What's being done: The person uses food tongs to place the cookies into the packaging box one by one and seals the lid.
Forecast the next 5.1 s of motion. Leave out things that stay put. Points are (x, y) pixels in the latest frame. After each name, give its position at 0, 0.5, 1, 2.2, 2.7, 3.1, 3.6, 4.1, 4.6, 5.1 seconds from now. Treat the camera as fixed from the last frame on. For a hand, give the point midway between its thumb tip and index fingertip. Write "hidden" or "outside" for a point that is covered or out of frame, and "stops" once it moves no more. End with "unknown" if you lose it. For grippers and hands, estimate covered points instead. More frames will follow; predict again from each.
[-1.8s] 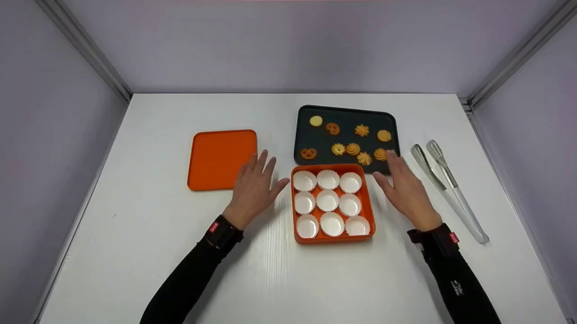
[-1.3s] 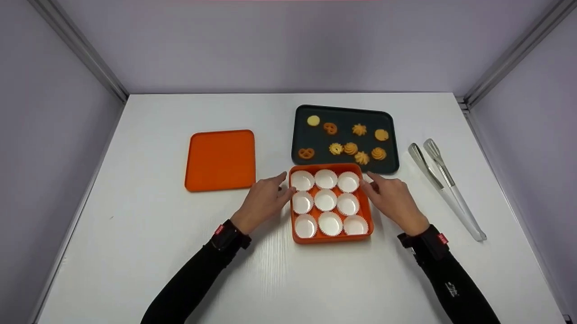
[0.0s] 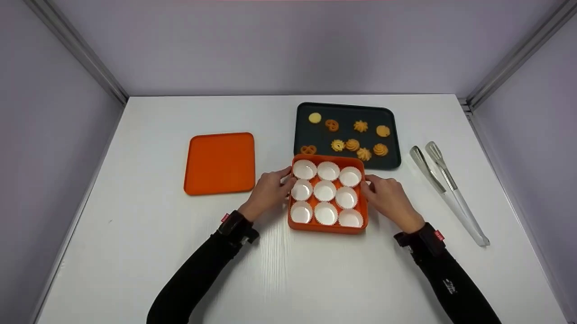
metal food tongs: (451, 193) (451, 193) (451, 193) (450, 194) (452, 189) (442, 184) (423, 182) stops
right hand: (361, 183) (370, 181) (434, 174) (442, 188) (443, 184) (432, 176) (411, 177) stops

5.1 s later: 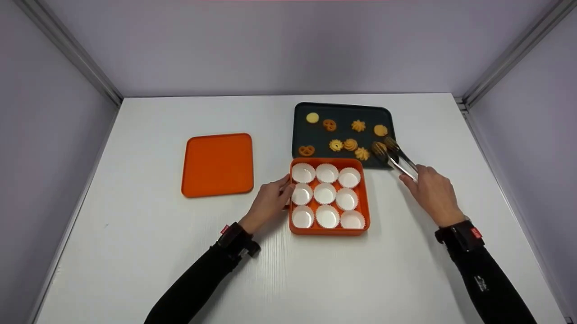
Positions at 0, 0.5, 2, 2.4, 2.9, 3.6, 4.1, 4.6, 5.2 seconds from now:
metal food tongs: (419, 182) (417, 179) (366, 187) (358, 189) (353, 188) (366, 186) (388, 172) (407, 171) (407, 179)
round swirl cookie: (380, 148) (377, 146) (313, 162) (306, 168) (305, 171) (304, 177) stops
right hand: (408, 173) (404, 176) (351, 186) (343, 189) (340, 189) (349, 185) (375, 167) (393, 170) (393, 178)

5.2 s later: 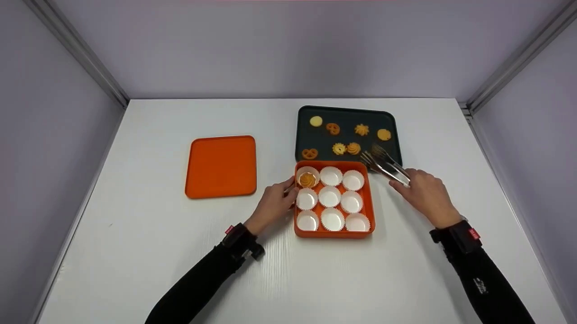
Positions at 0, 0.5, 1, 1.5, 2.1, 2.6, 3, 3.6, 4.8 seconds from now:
star-shaped cookie: (366, 157) (367, 156) (369, 154) (369, 155) (375, 153) (379, 153) (378, 152) (378, 151) (350, 158)

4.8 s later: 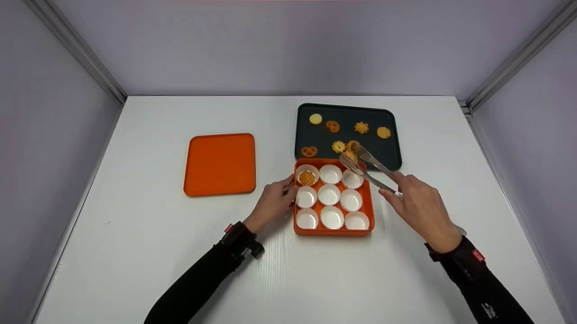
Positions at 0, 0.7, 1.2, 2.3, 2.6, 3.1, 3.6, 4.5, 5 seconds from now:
metal food tongs: (400, 188) (387, 195) (385, 195) (382, 193) (390, 181) (402, 169) (398, 172) stops
star-shaped cookie: (350, 156) (334, 169) (332, 172) (328, 179) stops
right hand: (385, 185) (371, 192) (368, 191) (366, 190) (376, 179) (391, 165) (386, 172) stops

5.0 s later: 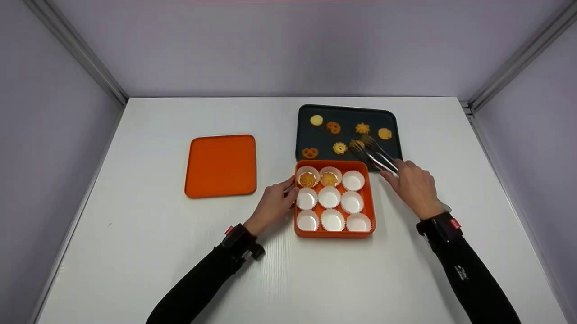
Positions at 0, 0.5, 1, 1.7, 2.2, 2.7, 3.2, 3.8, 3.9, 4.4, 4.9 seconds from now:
metal food tongs: (398, 172) (402, 173) (406, 174) (413, 183) (413, 196) (411, 203) (407, 204) stops
round swirl cookie: (357, 145) (360, 146) (364, 147) (364, 151) (358, 164) (354, 175) (352, 177) stops
right hand: (388, 169) (390, 171) (393, 171) (399, 179) (397, 192) (395, 201) (391, 200) stops

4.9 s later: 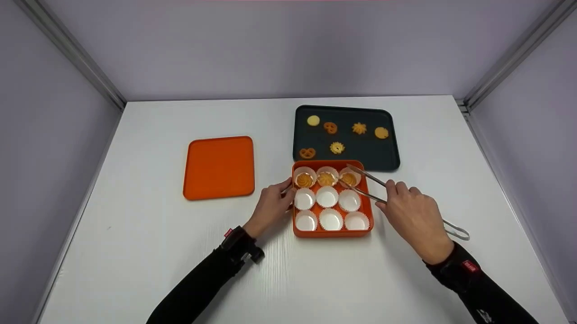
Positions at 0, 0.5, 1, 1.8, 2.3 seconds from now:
metal food tongs: (400, 203) (396, 185) (392, 161) stops
right hand: (385, 196) (382, 180) (378, 160) stops

